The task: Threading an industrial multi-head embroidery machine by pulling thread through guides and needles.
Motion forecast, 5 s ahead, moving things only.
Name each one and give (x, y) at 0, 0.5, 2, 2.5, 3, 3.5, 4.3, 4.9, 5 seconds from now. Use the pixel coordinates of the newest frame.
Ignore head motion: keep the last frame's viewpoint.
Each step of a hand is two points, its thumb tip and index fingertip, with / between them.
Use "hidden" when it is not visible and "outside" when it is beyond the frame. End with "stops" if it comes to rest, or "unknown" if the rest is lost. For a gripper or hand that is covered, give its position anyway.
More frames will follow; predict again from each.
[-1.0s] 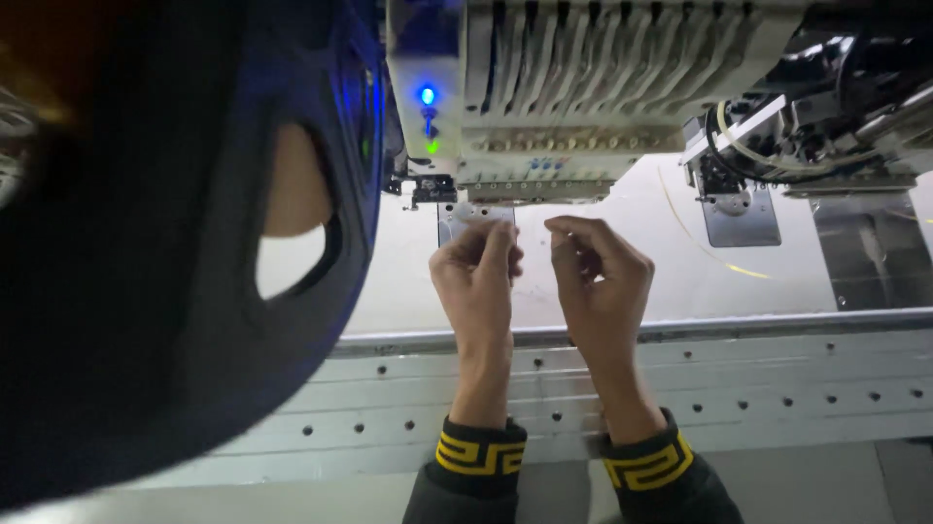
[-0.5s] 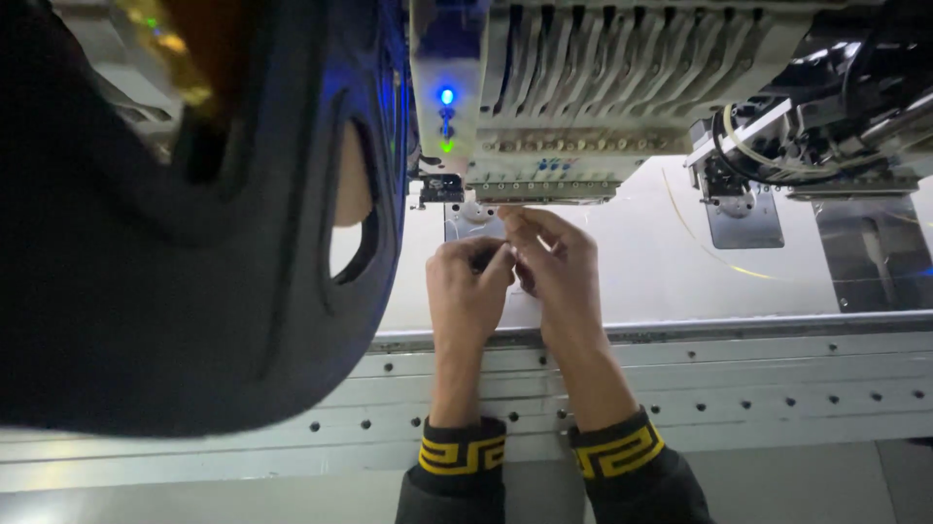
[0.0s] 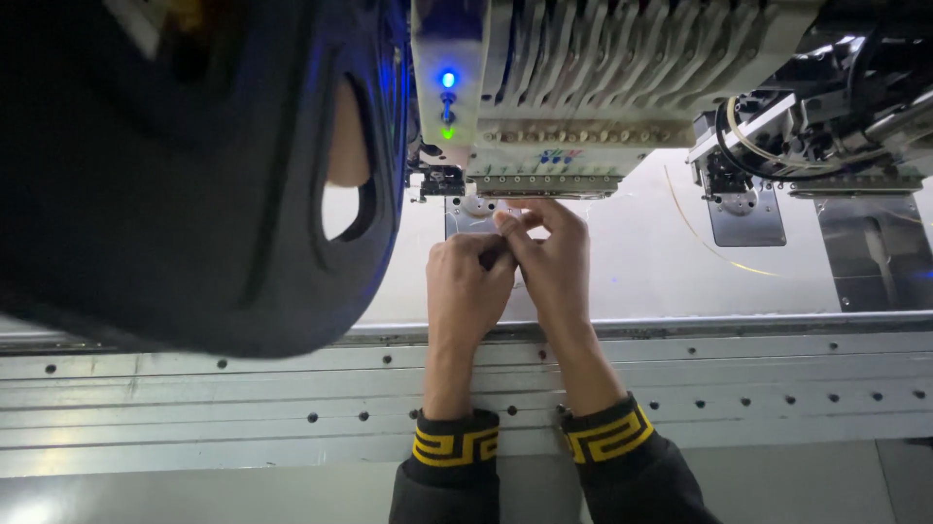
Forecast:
thin red embroidery thread: (501, 227) (501, 231) hidden (503, 205) stops
left hand: (506, 249)/(509, 273) (510, 264)/(517, 276) (479, 235)/(456, 203) (497, 204)/(502, 198) (524, 215)/(506, 208) (499, 193)/(509, 217) (532, 202)/(534, 221) (542, 218)/(543, 232) (540, 225)/(542, 239)
right hand: (497, 214)/(508, 199) (513, 225)/(497, 221) (510, 233)/(506, 227) (508, 220)/(496, 216) (517, 212)/(509, 211) (529, 209)/(516, 208) (525, 211)/(512, 210) stops

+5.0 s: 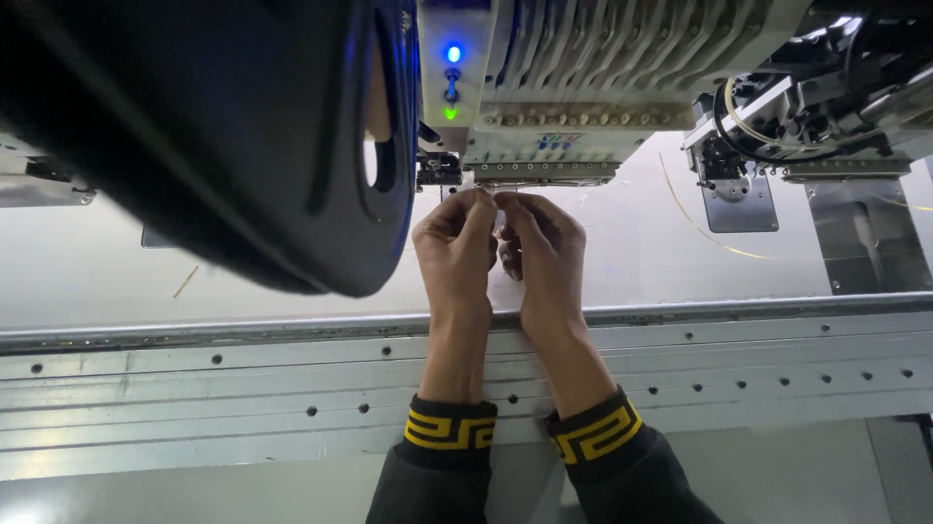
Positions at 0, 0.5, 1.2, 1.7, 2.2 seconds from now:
left hand: (525, 216)/(527, 230) (504, 226)/(510, 233) (496, 183)/(506, 195) (491, 201)/(501, 214) (490, 203)/(493, 224)

